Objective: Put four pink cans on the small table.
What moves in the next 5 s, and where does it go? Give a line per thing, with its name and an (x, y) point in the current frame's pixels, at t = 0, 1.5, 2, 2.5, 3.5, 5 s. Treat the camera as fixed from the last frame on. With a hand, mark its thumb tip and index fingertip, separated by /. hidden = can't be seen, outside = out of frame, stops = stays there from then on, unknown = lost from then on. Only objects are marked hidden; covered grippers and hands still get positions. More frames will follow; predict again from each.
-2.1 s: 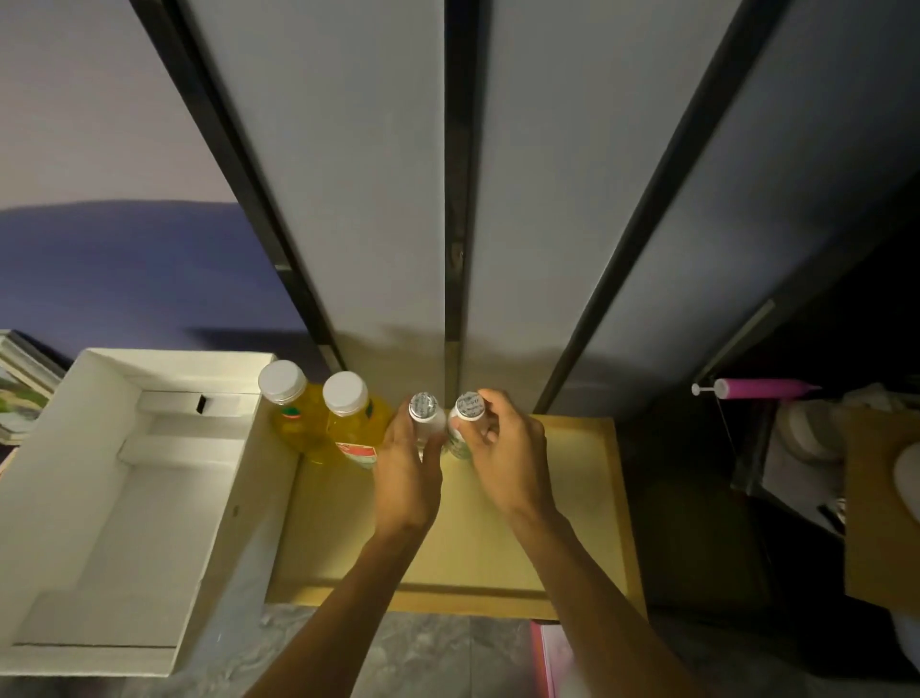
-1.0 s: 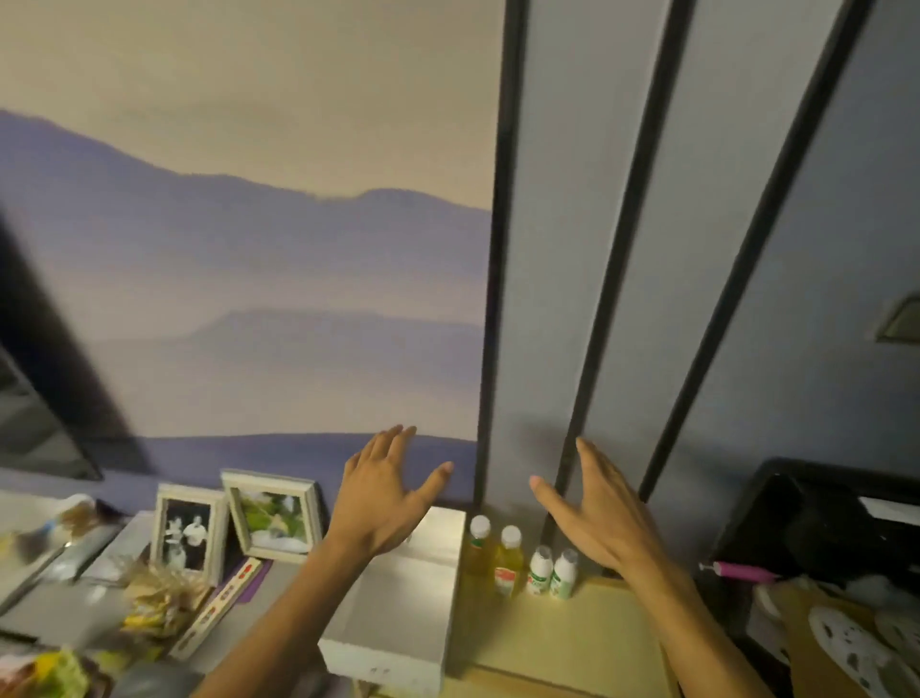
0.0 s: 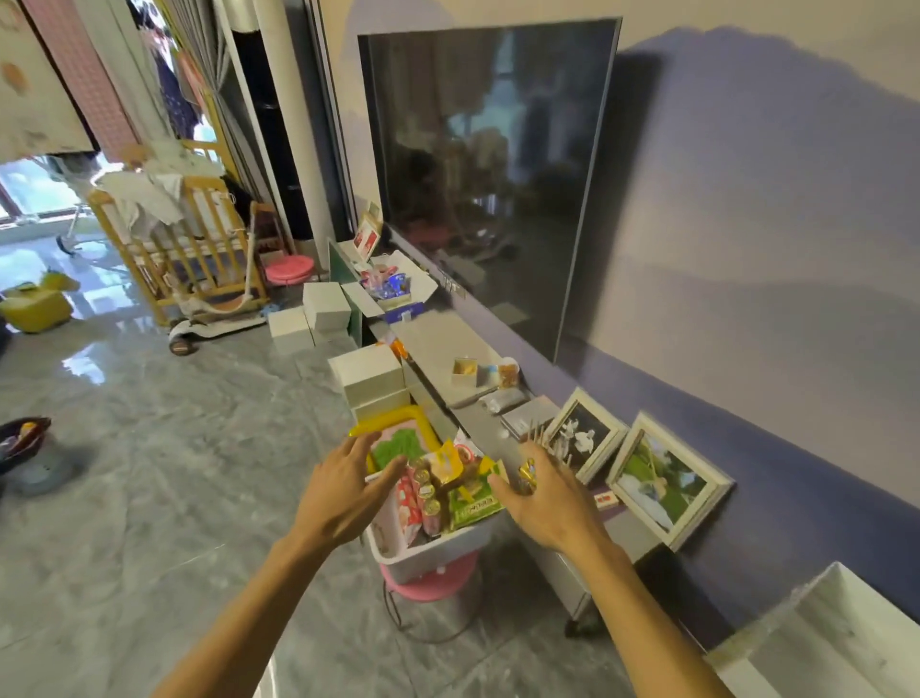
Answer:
four-pack of pink cans: (425, 498) (421, 478) (445, 370) (567, 396) outside outside
left hand: (405, 454)/(383, 433) (407, 466)/(415, 444) (412, 357)/(419, 334) (526, 364)/(546, 336) outside outside
right hand: (488, 472)/(526, 436) (420, 502)/(439, 492) (470, 401)/(482, 382) (628, 456)/(666, 423) outside outside

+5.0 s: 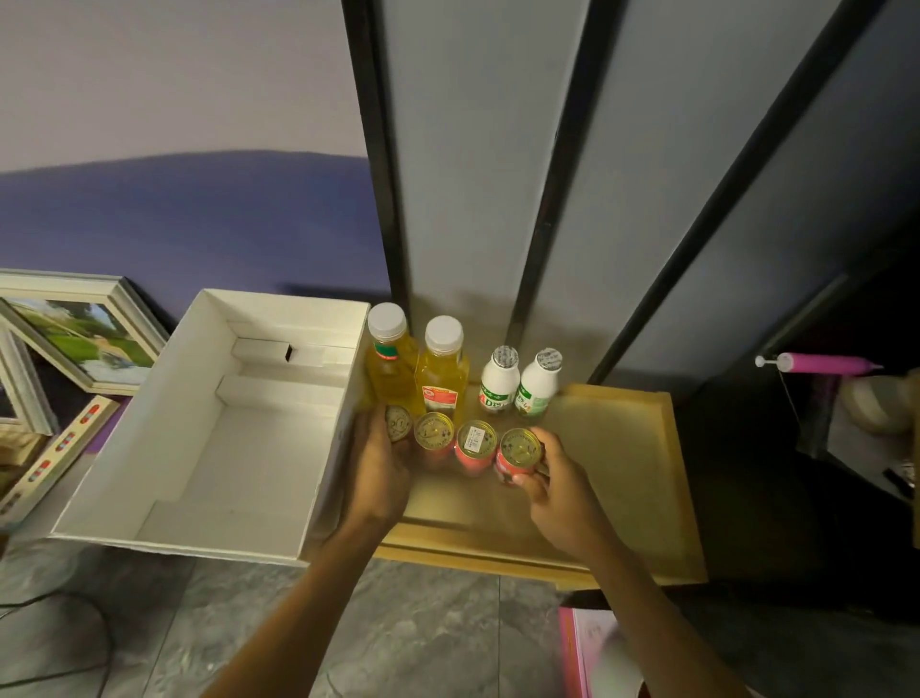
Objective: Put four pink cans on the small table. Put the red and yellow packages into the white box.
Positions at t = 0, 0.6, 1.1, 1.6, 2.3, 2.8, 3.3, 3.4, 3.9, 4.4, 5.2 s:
left hand: (395, 458)/(393, 403) (255, 245)/(235, 153) unknown
right hand: (524, 481)/(525, 435) (628, 314)/(700, 205) unknown

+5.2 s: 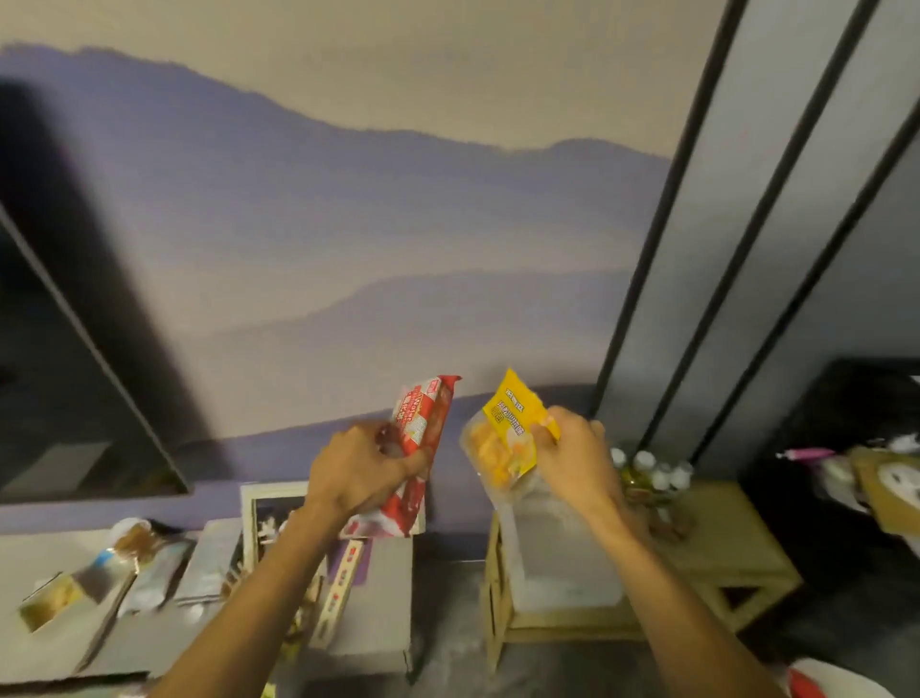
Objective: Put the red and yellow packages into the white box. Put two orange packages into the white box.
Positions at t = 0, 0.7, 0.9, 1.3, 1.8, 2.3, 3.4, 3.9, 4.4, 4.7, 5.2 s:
red and white snack package: (410, 453) (559, 480) (561, 507) (549, 527) (554, 522) (550, 534) stops
yellow and clear snack pouch: (506, 432) (599, 457) (592, 479) (579, 520) (587, 528) (586, 539) stops
left hand: (434, 447)/(398, 428) (580, 475)/(537, 471) (582, 505)/(540, 499) (565, 527)/(519, 514) (575, 527)/(535, 506) (551, 402)/(501, 371) outside outside outside outside outside
right hand: (543, 423)/(543, 433) (620, 448)/(623, 463) (609, 476)/(613, 487) (594, 516)/(596, 516) (597, 518)/(603, 512) (609, 409)/(639, 380) (78, 549)/(100, 477) outside outside outside outside

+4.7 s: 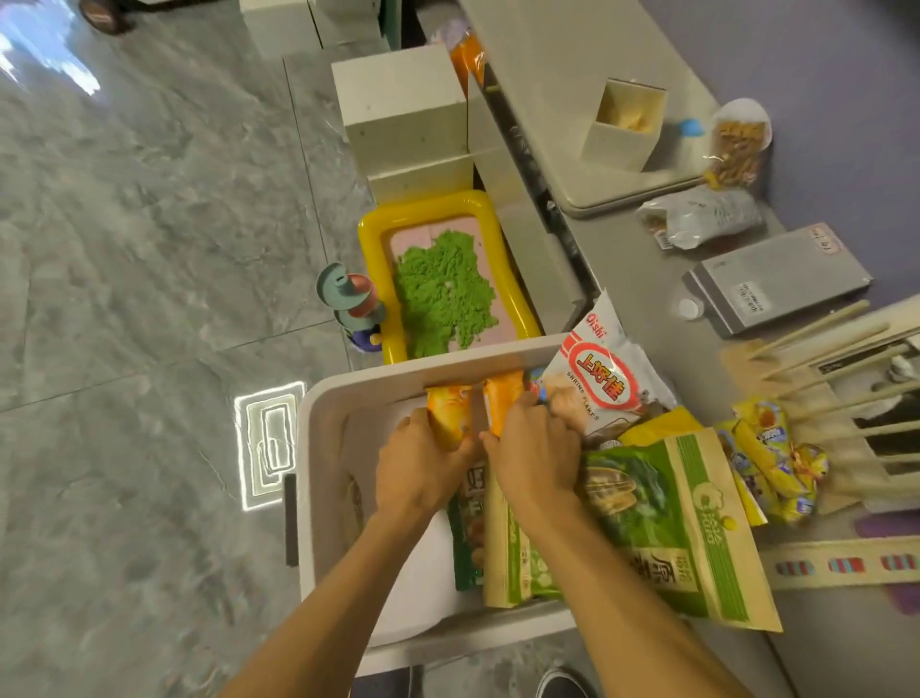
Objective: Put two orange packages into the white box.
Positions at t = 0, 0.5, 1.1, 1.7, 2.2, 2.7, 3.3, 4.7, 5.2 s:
small yellow-orange snack packet: (448, 413) (411, 359) hidden hidden hidden hidden hidden hidden hidden
small orange snack packet: (505, 400) (523, 347) hidden hidden hidden hidden hidden hidden hidden
left hand: (481, 428)/(447, 430) (441, 393)/(408, 390) unknown
right hand: (488, 422)/(531, 395) (503, 376)/(550, 344) unknown

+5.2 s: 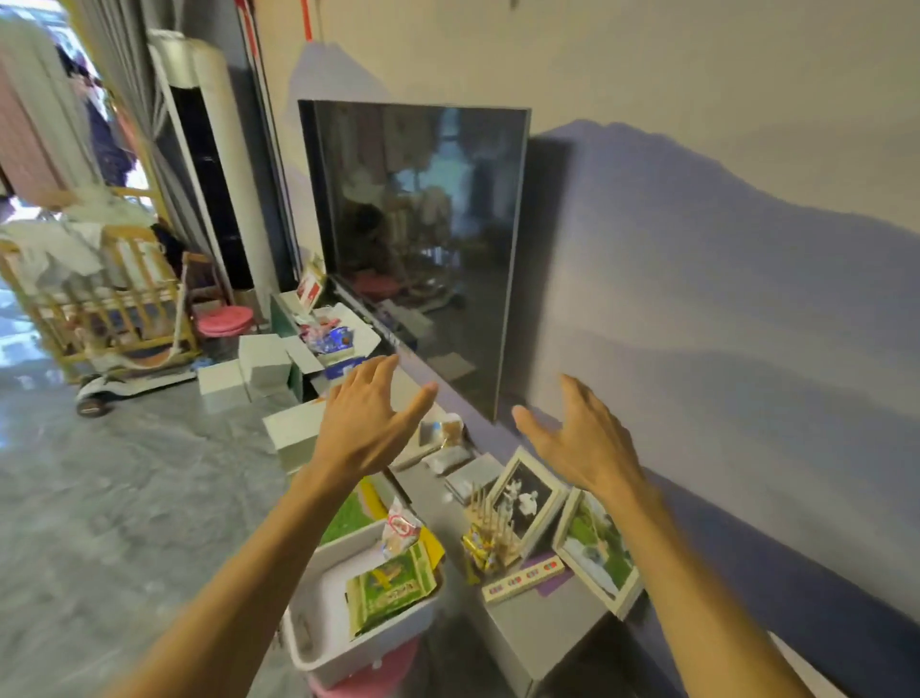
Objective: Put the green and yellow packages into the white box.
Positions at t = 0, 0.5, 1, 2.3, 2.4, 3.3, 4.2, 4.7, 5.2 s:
green sunflower seed bag: (391, 587) (391, 587) (391, 587) (359, 530) (352, 500) (456, 340) (876, 620) outside outside
yellow snack pouch with white label: (431, 547) (431, 547) (431, 547) (412, 510) (414, 484) (537, 358) outside outside outside
left hand: (434, 380)/(400, 352) (298, 399)/(281, 388) (368, 527)/(351, 526) (356, 536)/(349, 529) (349, 507)/(341, 501) (453, 343)/(444, 341) (866, 624)/(826, 594) outside/(771, 679) outside
right hand: (518, 405)/(564, 367) (353, 417)/(391, 399) (396, 529)/(425, 519) (422, 507)/(425, 512) (425, 480)/(427, 482) (573, 352)/(575, 372) outside outside outside

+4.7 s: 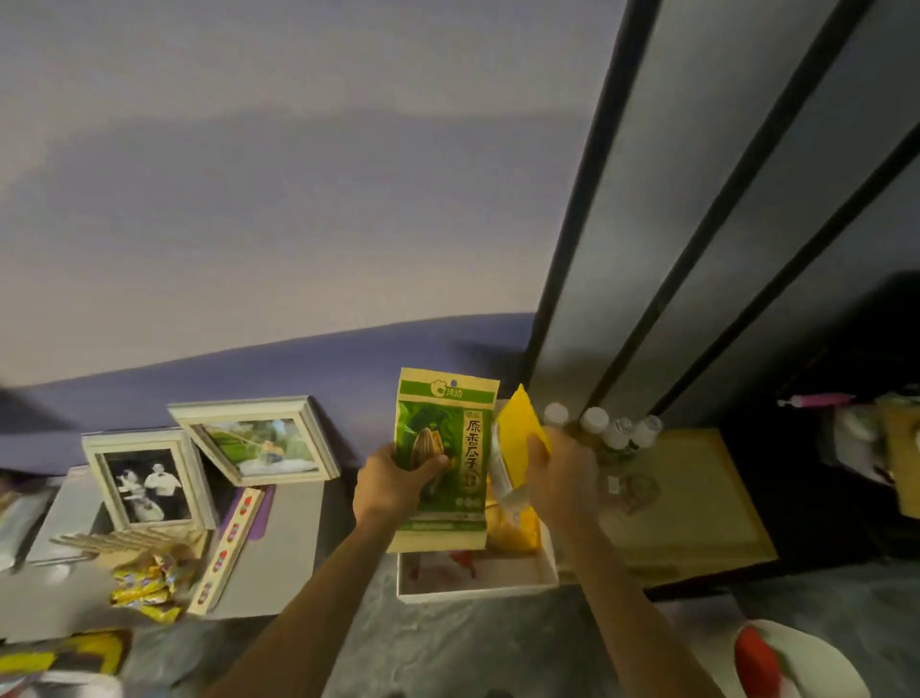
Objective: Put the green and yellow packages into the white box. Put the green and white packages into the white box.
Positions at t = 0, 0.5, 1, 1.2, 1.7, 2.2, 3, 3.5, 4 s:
green sunflower seed bag: (443, 459) (454, 492) (444, 499) (444, 499) (444, 499) hidden hidden hidden hidden
yellow snack pouch with white label: (517, 443) (515, 491) (511, 509) (511, 509) (511, 509) hidden hidden hidden hidden
left hand: (448, 456)/(420, 456) (459, 492)/(425, 493) (449, 455)/(411, 409) (402, 396)/(355, 329) (66, 192)/(69, 118) unknown
right hand: (537, 433)/(540, 457) (532, 486)/(532, 495) (522, 445)/(549, 423) (520, 397)/(582, 335) (348, 228)/(494, 119) outside outside outside/(13, 667) outside

